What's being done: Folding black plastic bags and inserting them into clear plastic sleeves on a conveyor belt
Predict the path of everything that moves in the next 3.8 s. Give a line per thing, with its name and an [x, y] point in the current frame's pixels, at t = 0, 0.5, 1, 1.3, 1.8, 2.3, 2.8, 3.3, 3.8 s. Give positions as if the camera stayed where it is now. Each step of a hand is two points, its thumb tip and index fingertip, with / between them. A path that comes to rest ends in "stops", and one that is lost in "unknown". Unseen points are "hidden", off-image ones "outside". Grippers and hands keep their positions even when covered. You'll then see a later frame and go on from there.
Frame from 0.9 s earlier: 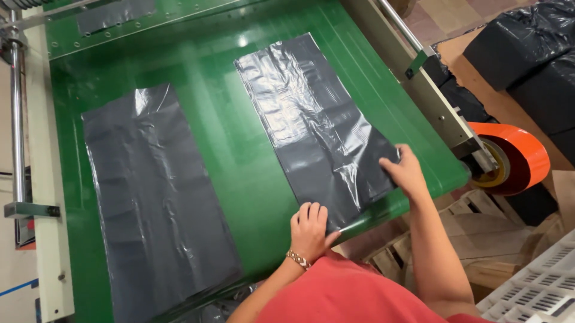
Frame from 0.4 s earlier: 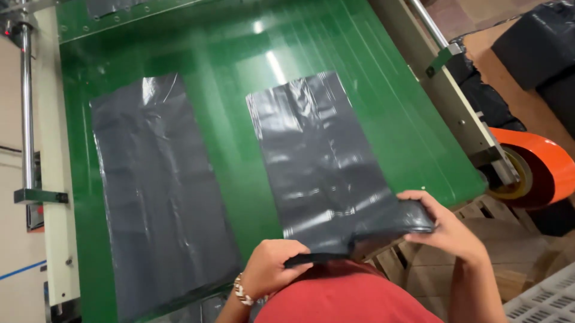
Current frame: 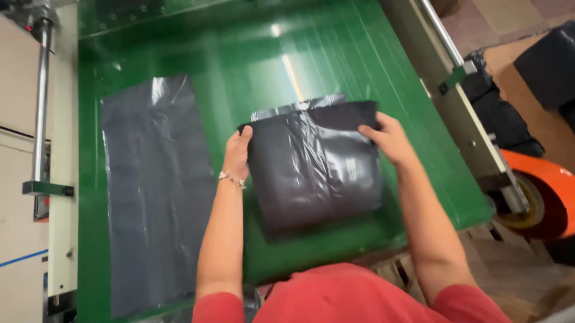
stack of black plastic bags: [314, 166] [315, 155] [315, 149] [316, 151] [314, 175] [319, 173] [319, 178] [320, 175] [330, 184]
left hand: [251, 125]/[255, 134] [266, 142]/[259, 143] [333, 160]/[323, 144] [308, 146]/[310, 140] [242, 157]/[265, 161] [283, 171]/[264, 155] [320, 193]/[301, 165] [296, 213]/[290, 216] [292, 166]/[308, 178]
right hand: [357, 129]/[359, 123] [344, 112]/[350, 111] [328, 113]/[332, 97] [329, 106]/[327, 92] [360, 185]/[353, 182] [341, 197]/[345, 180] [308, 176]/[313, 151] [305, 229]/[299, 199] [349, 200]/[343, 198]

